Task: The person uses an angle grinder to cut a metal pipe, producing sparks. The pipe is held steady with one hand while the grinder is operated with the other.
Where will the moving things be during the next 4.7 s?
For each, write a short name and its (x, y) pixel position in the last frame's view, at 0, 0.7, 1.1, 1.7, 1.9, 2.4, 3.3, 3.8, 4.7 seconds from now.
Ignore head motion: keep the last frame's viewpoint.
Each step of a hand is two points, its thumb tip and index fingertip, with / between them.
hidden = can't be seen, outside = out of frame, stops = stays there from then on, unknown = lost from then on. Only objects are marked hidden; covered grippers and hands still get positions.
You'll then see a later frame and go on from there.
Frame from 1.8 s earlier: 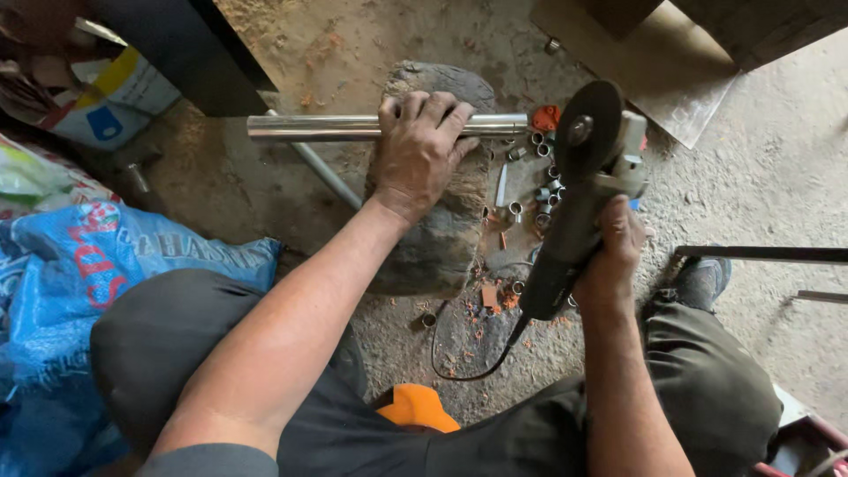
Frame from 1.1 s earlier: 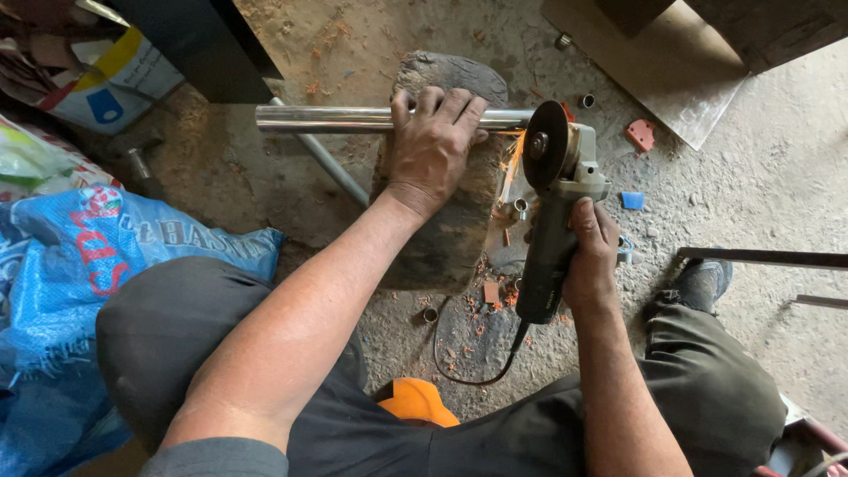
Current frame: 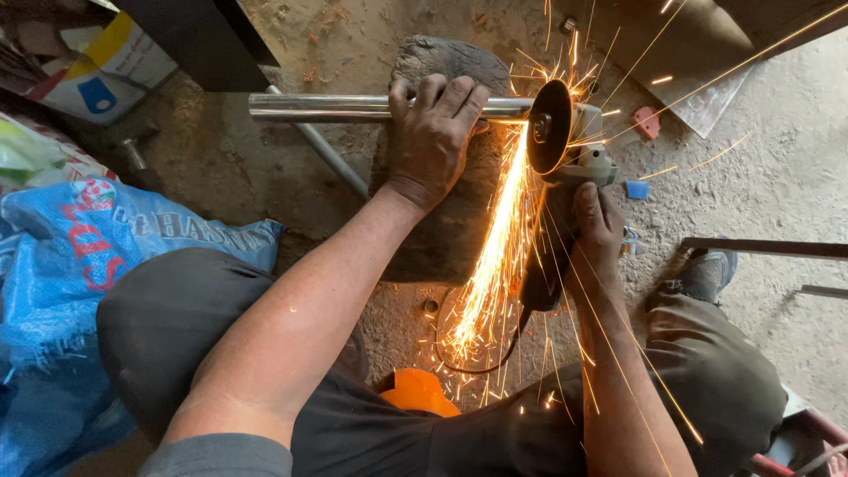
corded angle grinder: (563, 193) (589, 180) (570, 198) (560, 199) (561, 199) (562, 197) (568, 184) (565, 177) (556, 200)
left hand: (467, 111)/(480, 85) (482, 124)/(490, 91) (492, 123)/(482, 86) (492, 118)/(482, 83) (489, 118)/(482, 82) (481, 116)/(483, 83) stops
right hand: (590, 186)/(569, 186) (630, 186)/(591, 182) (607, 197)/(568, 195) (588, 194)/(564, 201) (587, 196)/(570, 210) (591, 195)/(567, 200) (600, 182)/(577, 190) (597, 179)/(579, 183) (583, 192)/(563, 198)

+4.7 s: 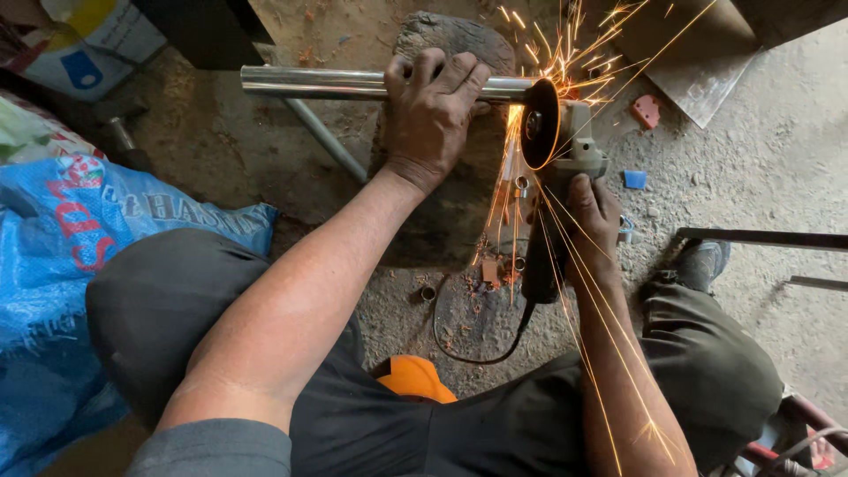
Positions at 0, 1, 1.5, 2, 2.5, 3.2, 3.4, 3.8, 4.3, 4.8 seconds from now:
corded angle grinder: (556, 187) (583, 168) (567, 168) (597, 158) (574, 169) (568, 170) stops
shiny steel pipe: (388, 85) (405, 84) (401, 85) (407, 85) (405, 85) stops
right hand: (584, 178)/(563, 185) (625, 163)/(589, 164) (601, 163)/(572, 168) (645, 162)/(605, 156) (612, 164)/(577, 168) (600, 166)/(579, 183) (599, 168)/(583, 184) (594, 163)/(576, 167) stops

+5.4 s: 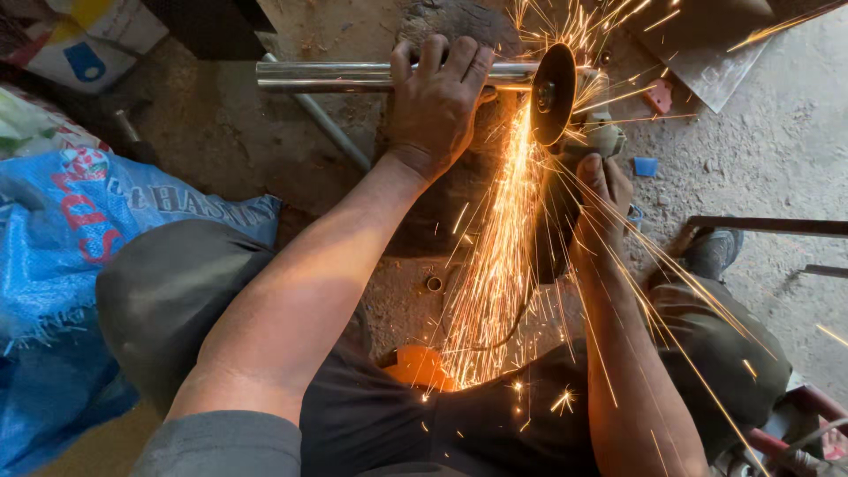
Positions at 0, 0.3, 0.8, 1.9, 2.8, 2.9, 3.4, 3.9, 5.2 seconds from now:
corded angle grinder: (566, 160) (568, 161) (583, 161) (568, 156) (569, 159) (567, 159) (586, 140) (594, 158) (574, 155)
left hand: (474, 81)/(486, 48) (484, 84)/(487, 50) (499, 84)/(487, 48) (483, 79)/(487, 48) (474, 76)/(489, 48) (471, 75)/(489, 50) (485, 88)/(492, 53) (496, 77)/(485, 45) (482, 77)/(492, 46)
right hand: (593, 155)/(576, 167) (606, 154)/(578, 154) (621, 161)/(594, 171) (597, 146)/(577, 145) (599, 152)/(576, 153) (597, 149)/(574, 155) (635, 135)/(594, 130) (641, 156)/(599, 155) (606, 146)/(585, 158)

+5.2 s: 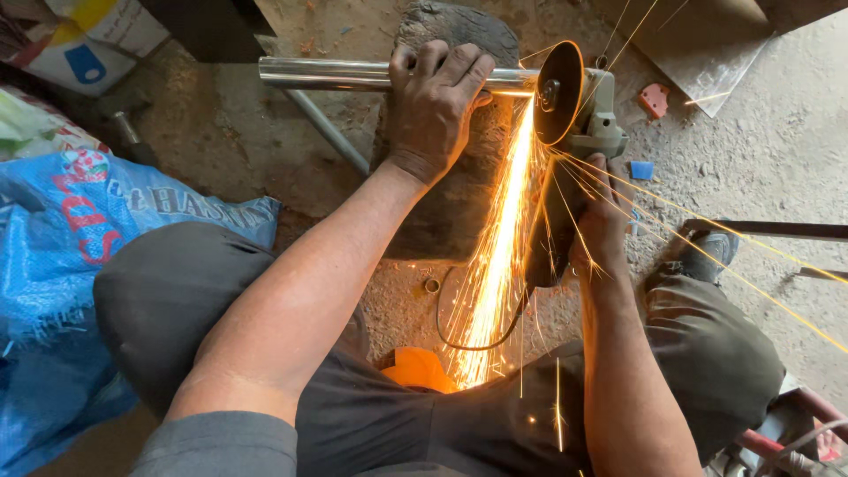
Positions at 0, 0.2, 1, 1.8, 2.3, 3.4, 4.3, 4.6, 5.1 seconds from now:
left hand: (479, 85)/(488, 55) (480, 85)/(487, 53) (475, 87)/(488, 60) (491, 86)/(483, 54) stops
right hand: (601, 153)/(580, 164) (597, 157)/(575, 164) (603, 146)/(583, 170) (609, 163)/(567, 166) (599, 165)/(564, 172) (599, 155)/(577, 163) (606, 164)/(569, 163) (601, 165)/(572, 171) (595, 168)/(573, 173)

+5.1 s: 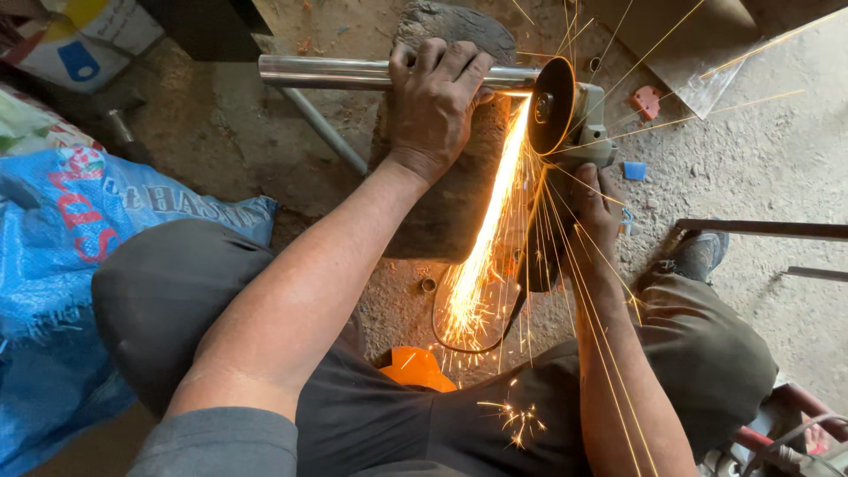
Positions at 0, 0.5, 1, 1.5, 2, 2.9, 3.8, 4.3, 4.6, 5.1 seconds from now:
corded angle grinder: (559, 172) (559, 174) (565, 171) (561, 172) (567, 164) (552, 175) (569, 154) (573, 151) (597, 152) (571, 159)
right hand: (590, 170)/(568, 175) (591, 169)/(564, 176) (602, 169)/(563, 167) (597, 167)/(568, 180) (596, 163)/(573, 172) (580, 161)/(555, 167) (608, 149)/(568, 151) (616, 151)/(589, 161) (645, 152)/(604, 145) (608, 153)/(569, 153)

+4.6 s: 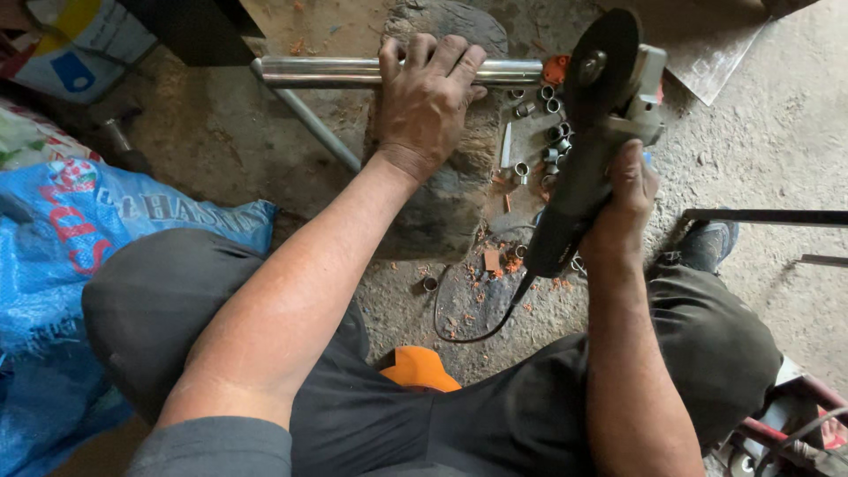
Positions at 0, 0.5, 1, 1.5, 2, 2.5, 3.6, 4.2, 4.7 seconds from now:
corded angle grinder: (591, 143) (565, 151) (564, 150) (566, 146) (565, 144) (564, 149) (566, 189) (565, 172) (559, 171)
shiny steel pipe: (403, 73) (401, 70) (399, 72) (401, 73) (401, 70) (403, 71) (414, 90) (407, 75) (403, 74)
left hand: (484, 84)/(479, 45) (482, 82)/(479, 43) (473, 74)/(477, 42) (464, 80)/(482, 45) (459, 74)/(479, 44) (480, 85)/(483, 47) (484, 100)/(480, 63) (479, 89)/(474, 57) (478, 83)/(473, 48)
right hand: (640, 142)/(599, 135) (602, 144)/(563, 145) (591, 146)/(580, 161) (595, 146)/(576, 153) (599, 151)/(576, 154) (603, 151)/(578, 150) (601, 168)/(567, 170) (600, 160)/(562, 166) (592, 161)/(565, 167)

